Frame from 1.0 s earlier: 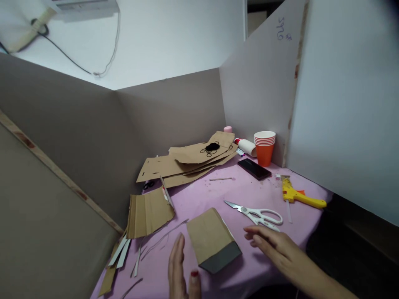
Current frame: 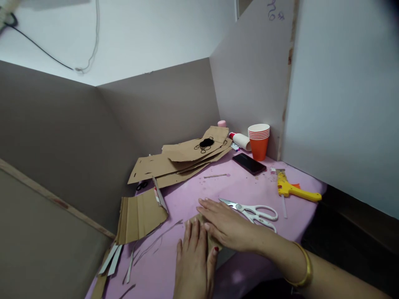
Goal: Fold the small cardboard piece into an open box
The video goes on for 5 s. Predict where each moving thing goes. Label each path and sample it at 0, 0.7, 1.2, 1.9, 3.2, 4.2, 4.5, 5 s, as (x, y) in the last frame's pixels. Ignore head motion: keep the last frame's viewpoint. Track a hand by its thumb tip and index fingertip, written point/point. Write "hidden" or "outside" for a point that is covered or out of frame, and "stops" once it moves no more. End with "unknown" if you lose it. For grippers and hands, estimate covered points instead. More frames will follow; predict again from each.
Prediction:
left hand: (208, 247)/(204, 224) (192, 239)/(183, 223) stops
right hand: (206, 226)/(198, 210) (206, 235)/(200, 219) (206, 232)/(199, 217) (218, 216)/(213, 205) (210, 237)/(202, 226) (213, 227)/(207, 213) stops

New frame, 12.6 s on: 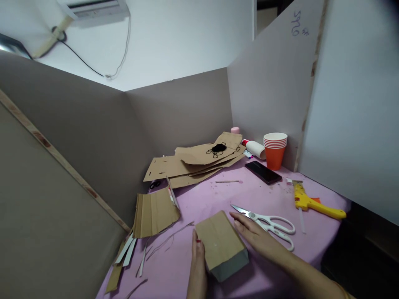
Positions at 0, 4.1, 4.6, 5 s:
small folded cardboard box: (221, 246) (229, 243) (228, 239) (226, 238)
right hand: (233, 221)/(229, 213) (240, 275)/(228, 220) unknown

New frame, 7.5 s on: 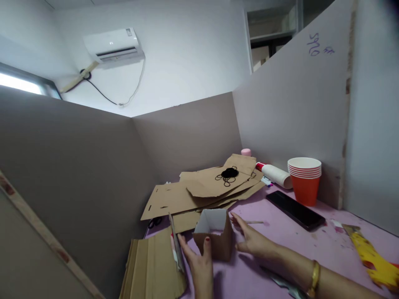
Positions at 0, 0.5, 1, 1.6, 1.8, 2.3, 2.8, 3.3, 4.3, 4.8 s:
thin wooden stick: (253, 222) (253, 222) (253, 222) (253, 222) (253, 222) (253, 222) (253, 222) (244, 221) outside hidden
left hand: (207, 236)/(181, 235) (224, 241)/(194, 222) (224, 250)/(198, 222) (220, 254)/(197, 222) (221, 252)/(201, 220) (221, 246)/(196, 223) (222, 243)/(197, 236) (211, 244)/(188, 233) outside/(188, 298) outside
right hand: (236, 251)/(230, 212) (248, 257)/(229, 221) (236, 258)/(223, 215) (235, 256)/(219, 206) (232, 253)/(219, 206) (238, 259)/(225, 208) (236, 261)/(222, 207) (248, 228)/(242, 224) outside unknown

